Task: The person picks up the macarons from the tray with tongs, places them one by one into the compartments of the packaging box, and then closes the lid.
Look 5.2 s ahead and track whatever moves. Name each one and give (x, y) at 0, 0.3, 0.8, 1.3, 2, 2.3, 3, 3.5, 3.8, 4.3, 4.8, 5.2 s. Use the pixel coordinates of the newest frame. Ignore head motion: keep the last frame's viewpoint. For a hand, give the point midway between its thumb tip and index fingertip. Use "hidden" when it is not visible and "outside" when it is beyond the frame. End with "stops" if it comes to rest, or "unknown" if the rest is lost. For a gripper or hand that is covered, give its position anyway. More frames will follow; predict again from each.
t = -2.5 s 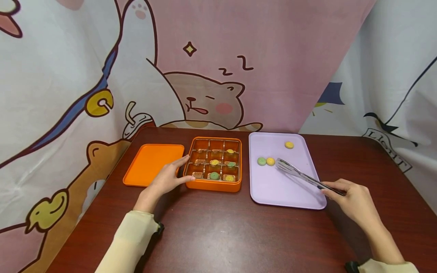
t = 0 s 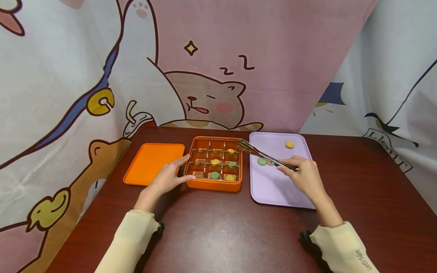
metal tongs: (267, 157) (260, 156) (248, 152) (240, 152) (241, 151) (243, 152) (254, 151) (266, 154) (274, 156) (287, 160) (294, 164) (298, 168)
green macaron: (244, 145) (236, 143) (224, 141) (219, 141) (216, 148) stops
right hand: (283, 165) (275, 163) (261, 158) (254, 158) (255, 158) (257, 158) (268, 159) (281, 163) (289, 165) (302, 168) (311, 173) (316, 177)

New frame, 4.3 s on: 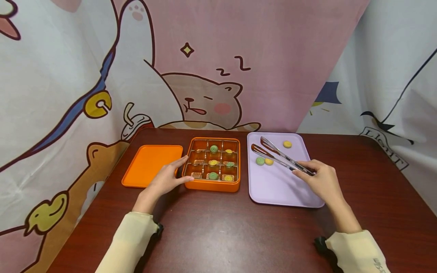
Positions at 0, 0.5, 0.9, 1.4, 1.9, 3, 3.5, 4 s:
metal tongs: (284, 159) (291, 163) (296, 167) (298, 169) (299, 172) (300, 171) (294, 166) (290, 165)
yellow macaron: (269, 162) (269, 162) (269, 162) (269, 162) (269, 162) (269, 162) (269, 162) (266, 152)
right hand: (300, 168) (308, 172) (313, 176) (315, 178) (316, 180) (317, 179) (312, 174) (307, 173)

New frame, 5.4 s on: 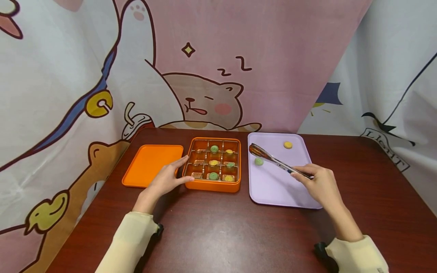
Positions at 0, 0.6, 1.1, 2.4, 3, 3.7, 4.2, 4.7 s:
metal tongs: (281, 163) (261, 166) (241, 170) (231, 170) (250, 164) (266, 164) (271, 164) (277, 165)
yellow macaron: (255, 149) (234, 154) (214, 159) (195, 175) stops
right hand: (297, 172) (276, 173) (256, 176) (248, 177) (265, 172) (282, 172) (288, 172) (292, 174)

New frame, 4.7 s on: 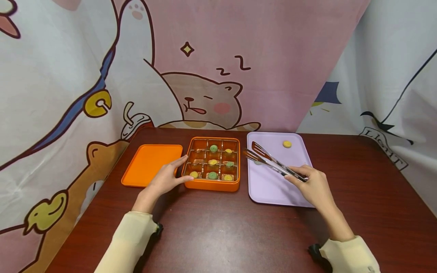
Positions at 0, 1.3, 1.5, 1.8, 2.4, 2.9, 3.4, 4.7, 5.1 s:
metal tongs: (276, 164) (282, 172) (283, 171) (283, 171) (281, 167) (270, 164) (254, 162) (222, 162) (222, 162)
green macaron: (258, 161) (258, 160) (258, 159) (259, 157) (255, 153) (243, 151) (228, 149) (199, 153) (198, 162)
right hand: (291, 173) (298, 179) (299, 179) (300, 178) (297, 175) (284, 172) (268, 169) (238, 168) (238, 168)

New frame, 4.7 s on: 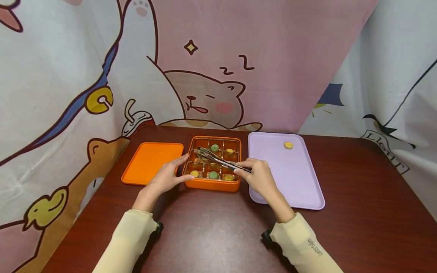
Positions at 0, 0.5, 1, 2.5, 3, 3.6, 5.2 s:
metal tongs: (223, 162) (224, 162) (231, 161) (271, 157) (283, 156) (297, 154) (304, 161)
right hand: (239, 168) (239, 168) (245, 168) (285, 165) (299, 165) (312, 164) (319, 170)

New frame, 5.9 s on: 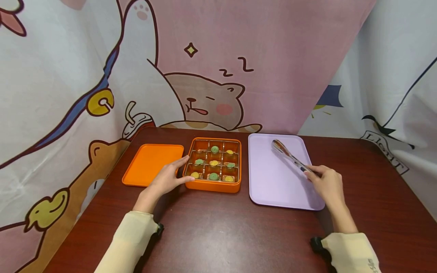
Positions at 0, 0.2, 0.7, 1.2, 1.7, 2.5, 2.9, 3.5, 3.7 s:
metal tongs: (296, 160) (293, 159) (284, 156) (272, 153) (255, 150) (228, 151) stops
yellow macaron: (278, 145) (274, 143) (264, 141) (252, 138) (233, 137) (206, 139) (204, 141) (200, 149) (200, 149)
right hand: (312, 169) (310, 168) (301, 165) (286, 161) (268, 157) (241, 157) stops

